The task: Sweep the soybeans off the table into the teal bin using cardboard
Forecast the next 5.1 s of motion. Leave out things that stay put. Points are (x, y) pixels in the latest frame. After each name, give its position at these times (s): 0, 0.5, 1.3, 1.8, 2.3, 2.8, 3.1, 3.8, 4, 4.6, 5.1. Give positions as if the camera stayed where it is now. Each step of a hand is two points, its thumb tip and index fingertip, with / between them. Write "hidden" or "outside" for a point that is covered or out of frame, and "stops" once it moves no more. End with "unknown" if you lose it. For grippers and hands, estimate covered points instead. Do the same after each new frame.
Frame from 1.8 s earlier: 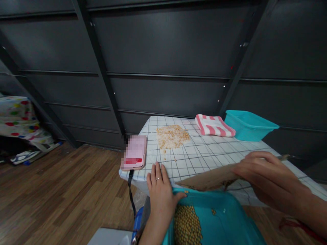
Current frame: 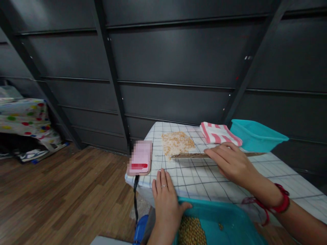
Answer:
brown cardboard piece: (211, 155) (212, 157) (211, 162) (219, 176) (222, 166) (234, 176) (229, 153) (214, 148) (214, 151) (216, 152) (219, 158)
right hand: (219, 154)/(204, 153) (217, 154)/(204, 154) (218, 163)/(205, 163) (239, 174)/(225, 179) (238, 163)/(220, 163) (256, 171)/(238, 177) (241, 151)/(225, 149) (225, 147)/(212, 145) (225, 149)/(211, 148) (227, 151)/(212, 150) (230, 154)/(215, 154)

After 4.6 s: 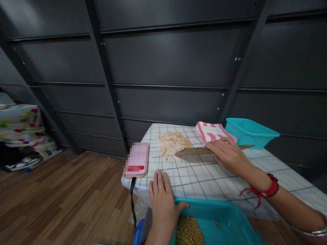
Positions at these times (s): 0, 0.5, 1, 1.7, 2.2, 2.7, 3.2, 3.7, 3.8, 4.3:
brown cardboard piece: (208, 150) (211, 156) (213, 158) (215, 162) (239, 193) (194, 150) (193, 152) (193, 152) (192, 154) (198, 161)
right hand: (218, 149)/(204, 148) (220, 151)/(207, 152) (224, 154)/(210, 155) (227, 161)/(212, 162) (262, 183)/(240, 187) (202, 147)/(190, 147) (201, 152)/(188, 152) (199, 151)/(188, 151) (200, 152)/(189, 152) (207, 161)/(195, 162)

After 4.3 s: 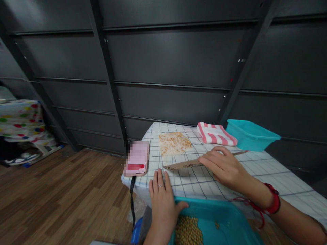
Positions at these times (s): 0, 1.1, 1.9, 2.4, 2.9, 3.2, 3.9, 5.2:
brown cardboard piece: (200, 162) (205, 166) (213, 173) (233, 190) (208, 169) (201, 158) (195, 154) (197, 139)
right hand: (209, 161)/(197, 163) (216, 166)/(203, 167) (229, 169)/(215, 175) (257, 179)/(243, 185) (220, 169)/(205, 170) (202, 159)/(195, 158) (193, 156)/(186, 155) (205, 138)/(193, 135)

